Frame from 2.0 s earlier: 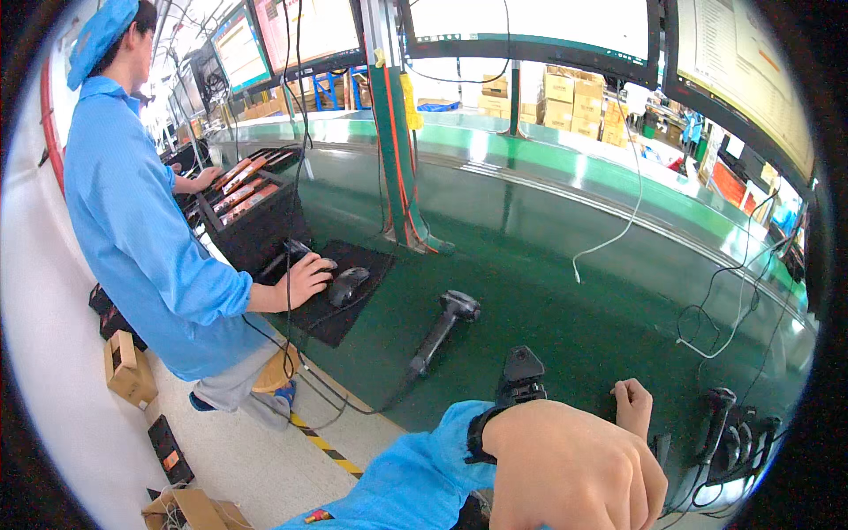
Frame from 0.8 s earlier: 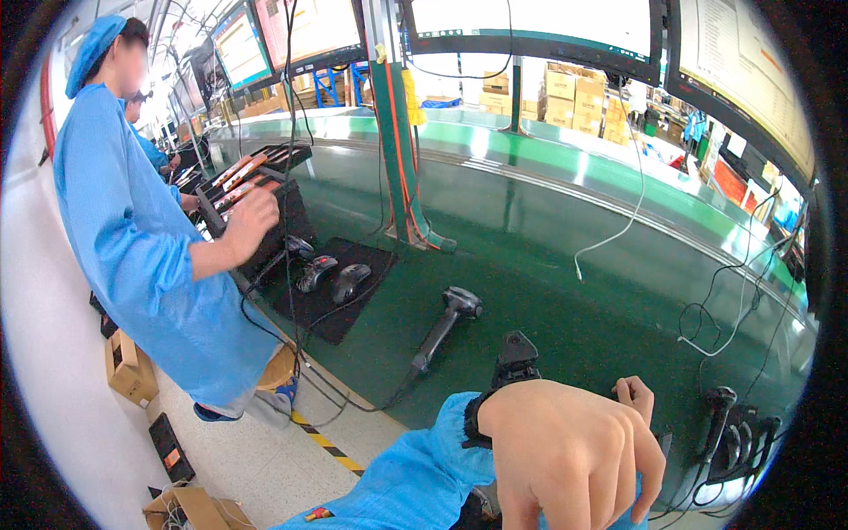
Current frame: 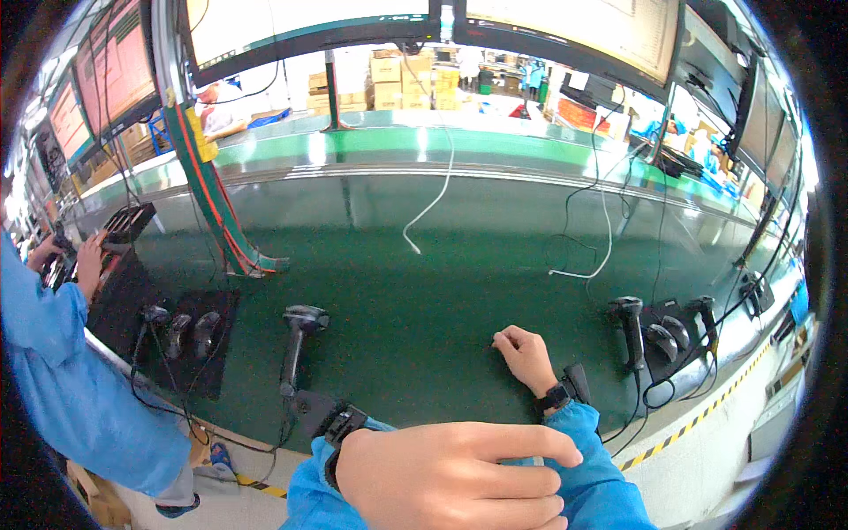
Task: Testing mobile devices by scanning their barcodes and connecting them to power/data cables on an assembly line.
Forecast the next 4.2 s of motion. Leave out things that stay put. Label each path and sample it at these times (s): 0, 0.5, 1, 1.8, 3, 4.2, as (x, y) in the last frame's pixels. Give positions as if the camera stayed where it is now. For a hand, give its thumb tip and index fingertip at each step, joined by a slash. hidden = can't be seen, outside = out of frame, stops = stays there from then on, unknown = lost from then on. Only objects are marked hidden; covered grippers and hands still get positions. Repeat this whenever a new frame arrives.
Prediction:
left hand: outside/(569, 517) (586, 526)/(592, 500) (592, 519)/(597, 493) outside/(577, 517) outside/(571, 529) outside

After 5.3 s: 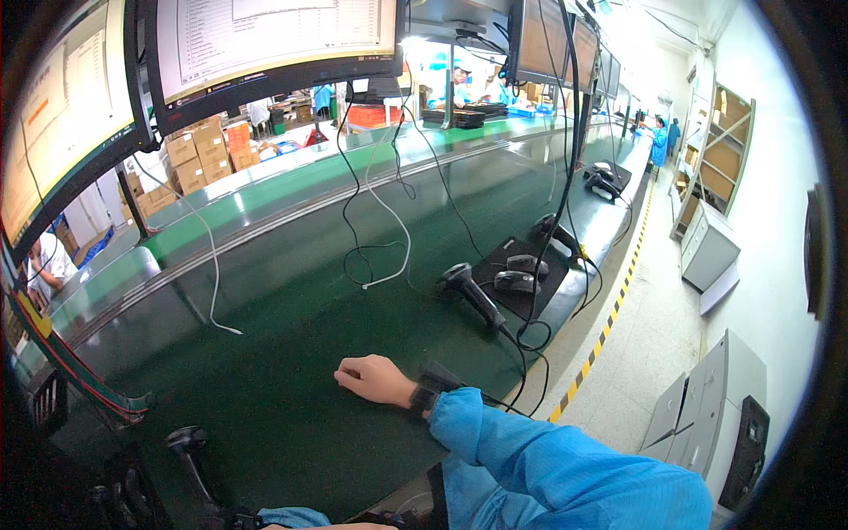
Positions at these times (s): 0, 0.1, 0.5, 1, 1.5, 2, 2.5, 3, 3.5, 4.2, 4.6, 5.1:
right hand: (338, 376)/(343, 375) (338, 376)/(342, 375) (336, 377)/(340, 377) (353, 369)/(360, 371) stops

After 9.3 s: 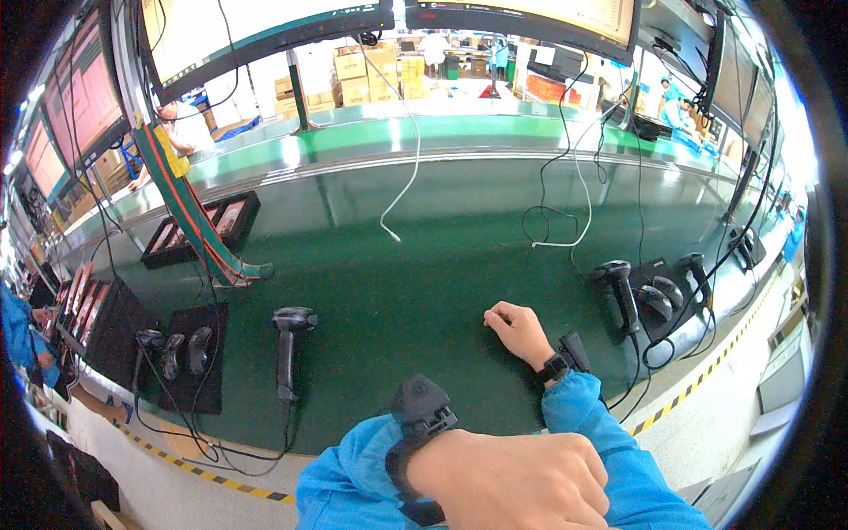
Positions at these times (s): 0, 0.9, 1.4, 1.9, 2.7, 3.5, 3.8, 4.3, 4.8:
black barcode scanner: (288, 344) (288, 344) (288, 344) (288, 344) (288, 344) (288, 344) (288, 344) (291, 330) (270, 335)
left hand: outside outside outside outside outside (443, 406)/(430, 397) (332, 387)/(311, 372) (306, 368)/(283, 355) (287, 377)/(262, 364)
right hand: (489, 315)/(491, 319) (490, 314)/(492, 320) (490, 314)/(493, 320) (491, 314)/(493, 320) (491, 316)/(493, 321) (499, 296)/(501, 303) (495, 306)/(501, 310) (466, 287)/(481, 272) (356, 247)/(346, 244)

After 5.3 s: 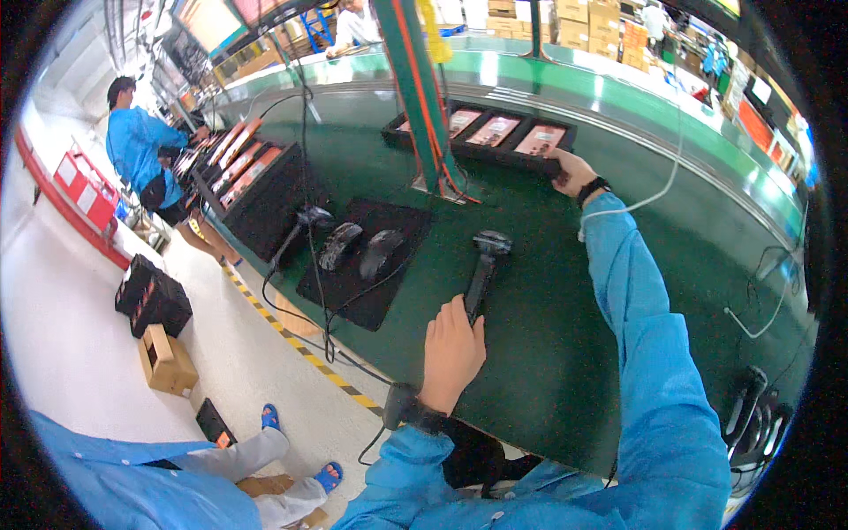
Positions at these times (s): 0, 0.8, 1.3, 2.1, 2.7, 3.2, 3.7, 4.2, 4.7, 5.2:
black foam phone tray: (478, 134) (677, 309) (638, 383) stops
black barcode scanner: (484, 269) (456, 245) (491, 267) (484, 262) stops
black barcode scanner: (746, 401) (746, 401) (752, 397) (718, 455) (722, 449) (750, 397) (744, 401) stops
white USB cable: (776, 311) (776, 311) (776, 311) (776, 311) (776, 311) (776, 311) (784, 314) (778, 389) hidden hidden
orange smartphone: (541, 140) (736, 362) (698, 420) (698, 420) (698, 420) (698, 420) (698, 420) (696, 424) (713, 418) (712, 422)
orange smartphone: (405, 126) (623, 252) (562, 330) stops
left hand: (482, 318)/(463, 296) (454, 294)/(433, 273) (510, 326)/(503, 297) (701, 403)/(714, 345) (708, 401)/(720, 346) (707, 390)/(708, 363) (704, 382)/(707, 362) (701, 392)/(703, 374) (718, 395)/(703, 368) (726, 401)/(732, 383)
right hand: (544, 153)/(550, 161) (729, 416)/(731, 408) (725, 441)/(730, 434) (715, 457)/(710, 460) (717, 449)/(712, 447) (753, 381)/(777, 370) (762, 317)/(753, 318) (716, 410)/(710, 411) (732, 420)/(728, 418) (761, 399)/(758, 396)

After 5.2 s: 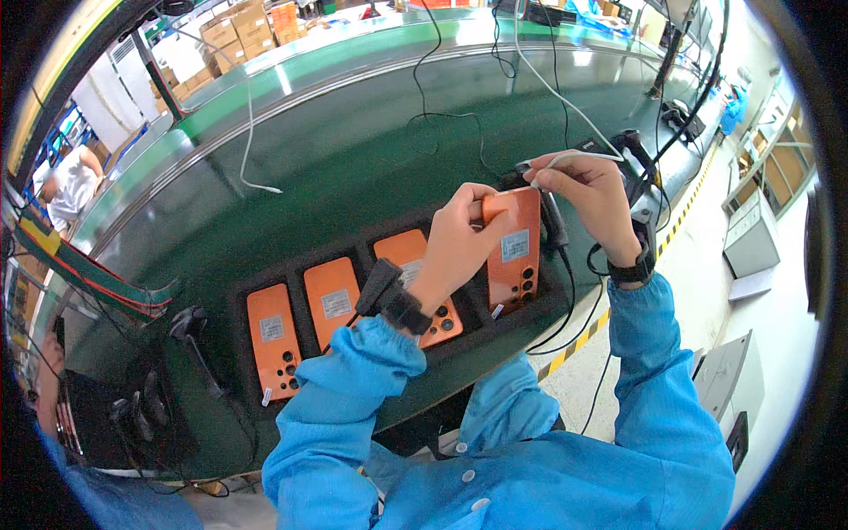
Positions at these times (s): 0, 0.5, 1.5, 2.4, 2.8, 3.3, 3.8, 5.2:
black barcode scanner: (195, 346) (195, 346) (195, 346) (211, 348) (260, 416) (260, 412) (261, 410) (221, 355)
white USB cable: (603, 139) (614, 133) (499, 109) stops
white USB cable: (250, 130) (250, 130) (250, 130) (243, 240) (240, 261) (240, 252) (239, 252) (259, 191)
orange smartphone: (513, 248) (530, 257) (485, 219) stops
orange smartphone: (274, 342) (274, 342) (274, 342) (274, 342) (274, 342) (274, 342) (274, 342) (313, 354)
left hand: (507, 218)/(496, 199) (532, 234)/(526, 215) (462, 367)/(434, 361) (208, 332)/(222, 338) (258, 411)/(282, 408) (258, 406)/(288, 414) (246, 398)/(285, 406) (290, 327)/(267, 324)
right hand: (542, 176)/(536, 177) (543, 190)/(541, 196) (334, 288)/(334, 270) (310, 337)/(286, 282) (301, 342)/(300, 304) (302, 317)/(294, 301) (300, 328)/(291, 301) (294, 275)/(289, 275)

